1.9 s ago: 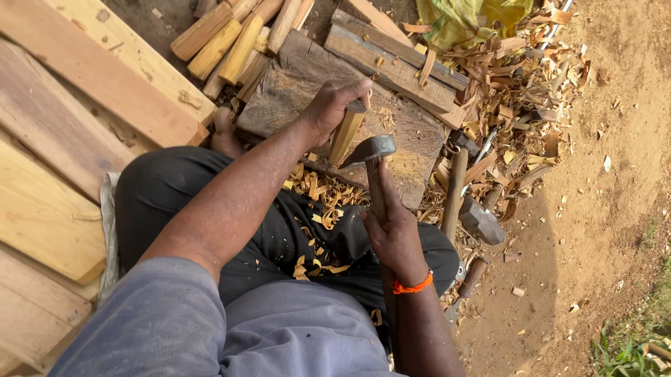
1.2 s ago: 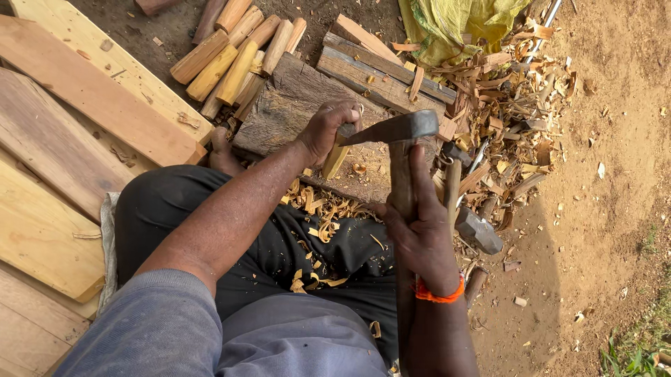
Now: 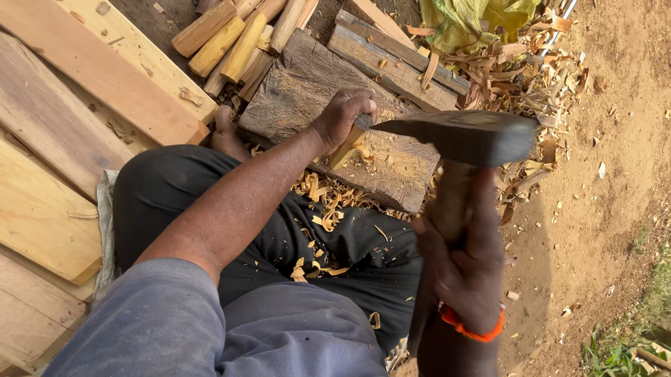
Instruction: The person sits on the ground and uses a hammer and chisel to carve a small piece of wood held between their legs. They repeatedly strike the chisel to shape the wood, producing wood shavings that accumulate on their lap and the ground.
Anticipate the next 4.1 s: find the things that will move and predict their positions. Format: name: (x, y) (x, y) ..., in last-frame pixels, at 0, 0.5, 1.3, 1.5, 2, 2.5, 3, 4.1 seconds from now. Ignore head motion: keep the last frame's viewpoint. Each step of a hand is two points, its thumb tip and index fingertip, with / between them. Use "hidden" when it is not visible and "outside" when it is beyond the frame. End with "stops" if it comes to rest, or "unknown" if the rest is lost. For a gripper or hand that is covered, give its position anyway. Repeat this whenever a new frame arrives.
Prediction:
adze with steel head and wooden handle: (455, 188) (434, 188) (388, 176) (450, 188) (450, 187) (440, 193) (464, 200) (419, 175)
left hand: (369, 104)/(365, 118) (368, 105)/(367, 119) (368, 99)/(366, 112) (368, 99)/(365, 109) (367, 93)/(364, 106) (365, 93)/(365, 107) (367, 97)/(367, 109) (378, 105)/(376, 107)
right hand: (419, 232)/(481, 172) (410, 227)/(452, 171) (380, 210)/(402, 152) (418, 227)/(475, 172) (412, 220)/(452, 169) (402, 222)/(435, 171) (421, 229)/(479, 172) (398, 221)/(431, 163)

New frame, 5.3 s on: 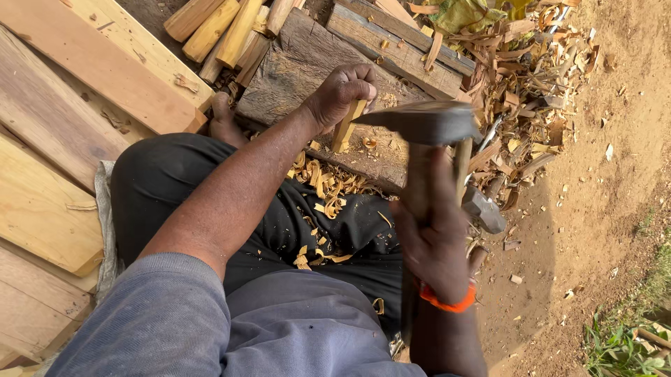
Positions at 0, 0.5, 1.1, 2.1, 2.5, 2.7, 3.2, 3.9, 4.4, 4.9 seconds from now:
adze with steel head and wooden handle: (418, 171) (385, 167) (370, 173) (472, 186) (431, 161) (425, 167) (417, 167) (389, 160) (380, 162) (375, 170)
left hand: (372, 94)/(369, 94) (374, 95)/(370, 97) (366, 84)/(367, 87) (373, 95)/(362, 98) (371, 92)/(362, 96) (369, 93)/(361, 95) (372, 91)/(361, 95) (369, 71)/(368, 98) stops
right hand: (387, 208)/(428, 143) (376, 206)/(402, 145) (363, 207)/(383, 152) (430, 219)/(502, 162) (411, 212)/(452, 155) (392, 205)/(434, 143) (395, 206)/(434, 149) (374, 193)/(408, 130) (384, 201)/(420, 140) (363, 198)/(389, 137)

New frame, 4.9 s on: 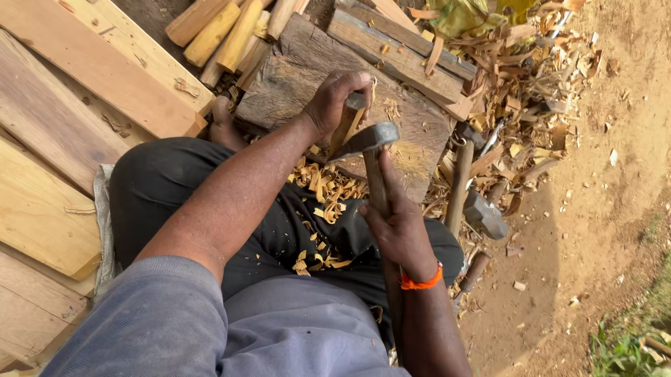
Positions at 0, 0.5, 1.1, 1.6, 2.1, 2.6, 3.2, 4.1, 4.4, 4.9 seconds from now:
adze with steel head and wooden handle: (374, 171) (368, 175) (402, 164) (405, 165) (401, 168) (379, 170) (385, 177) (448, 168) (462, 168) (473, 169)
left hand: (366, 72)/(367, 100) (361, 68)/(364, 95) (364, 75)/(364, 89) (366, 84)/(362, 89) (361, 54)/(365, 83) (366, 73)/(360, 86) (364, 58)/(367, 85) (381, 95)/(367, 103) stops
right hand: (363, 199)/(387, 138) (361, 205)/(380, 148) (386, 207)/(419, 153) (390, 211)/(422, 156) (389, 206)/(418, 155) (367, 205)/(388, 150) (375, 214)/(401, 164) (410, 207)/(473, 146) (418, 209)/(485, 145) (428, 211)/(499, 151)

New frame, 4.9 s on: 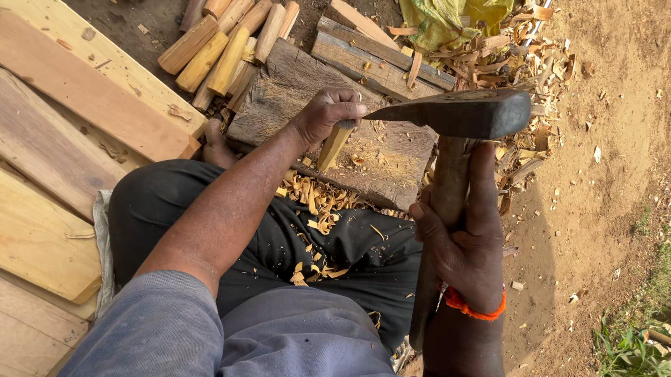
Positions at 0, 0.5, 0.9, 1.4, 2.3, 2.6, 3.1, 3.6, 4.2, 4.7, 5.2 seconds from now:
adze with steel head and wooden handle: (452, 171) (436, 168) (416, 171) (411, 172) (388, 169) (355, 181) (429, 164) (395, 154) (401, 157) (420, 159) (416, 167)
short yellow wooden peg: (334, 146) (334, 143) (332, 141) (330, 140) (330, 133) (327, 137) (336, 138) stops
left hand: (363, 109)/(351, 118) (360, 106)/(349, 114) (357, 101)/(348, 111) (354, 98)/(344, 108) (348, 95)/(343, 104) (345, 92)/(341, 104) (356, 105)/(354, 106) (358, 105)/(355, 107) (354, 106)/(353, 106) (355, 103)/(353, 104) (353, 97)/(350, 98)
right hand: (414, 213)/(473, 152) (400, 209)/(455, 146) (392, 214)/(434, 156) (381, 211)/(415, 152) (374, 215)/(401, 159) (350, 218)/(365, 165) (400, 203)/(447, 142) (386, 197)/(423, 134) (385, 202)/(413, 142) (397, 203)/(440, 142) (394, 207)/(429, 152)

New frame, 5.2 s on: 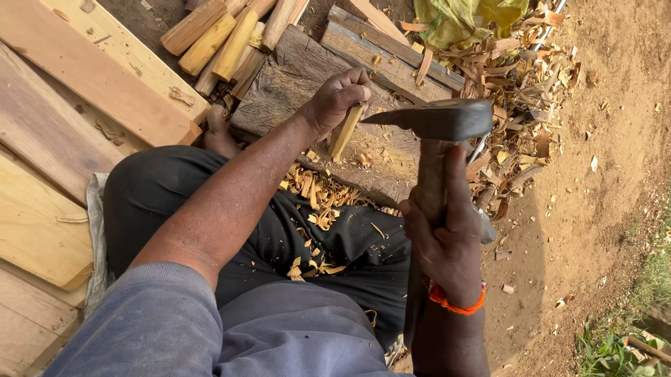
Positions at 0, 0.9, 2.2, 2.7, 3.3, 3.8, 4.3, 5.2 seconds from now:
adze with steel head and wooden handle: (432, 170) (397, 169) (384, 160) (405, 152) (427, 166) (421, 167) (363, 173) (418, 156)
short yellow wooden peg: (346, 132) (346, 121) (341, 128) (338, 127) (337, 130) (339, 128) (336, 118) (342, 130)
left hand: (369, 91)/(364, 91) (364, 85)/(362, 87) (361, 92)/(358, 96) (361, 90)/(355, 97) (368, 86)/(358, 104) (368, 83)/(360, 101) (353, 60)/(358, 87) (369, 90)/(366, 101)
right hand: (405, 208)/(447, 155) (382, 208)/(413, 157) (374, 197)/(397, 140) (387, 192)/(423, 136) (401, 212)/(444, 158) (398, 205)/(438, 155) (359, 217)/(378, 163) (393, 203)/(444, 146)

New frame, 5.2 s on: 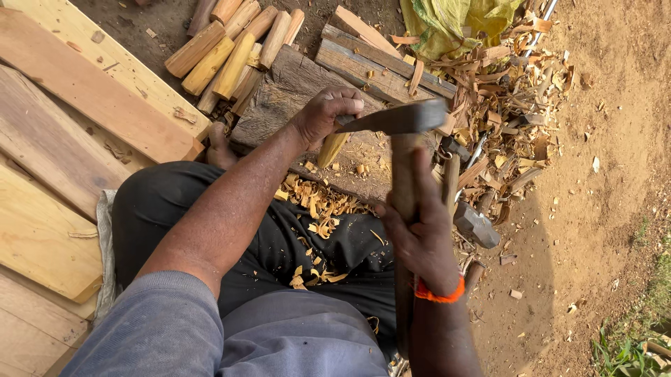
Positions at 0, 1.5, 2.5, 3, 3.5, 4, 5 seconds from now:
adze with steel head and wooden handle: (404, 162) (376, 162) (384, 156) (377, 161) (386, 167) (367, 172) (368, 166)
short yellow wooden peg: (333, 143) (331, 139) (326, 130) (328, 123) (324, 129) (325, 131) (327, 134)
left hand: (355, 104)/(355, 114) (354, 98)/(355, 111) (345, 90)/(344, 103) (340, 85)/(341, 98) (342, 82)/(342, 96) (339, 73)/(342, 96) (345, 83)/(345, 106)
right hand: (383, 209)/(427, 151) (365, 205)/(391, 141) (372, 207)/(400, 150) (367, 216)/(391, 161) (373, 213)/(402, 161) (360, 213)/(379, 159) (364, 209)/(381, 150)

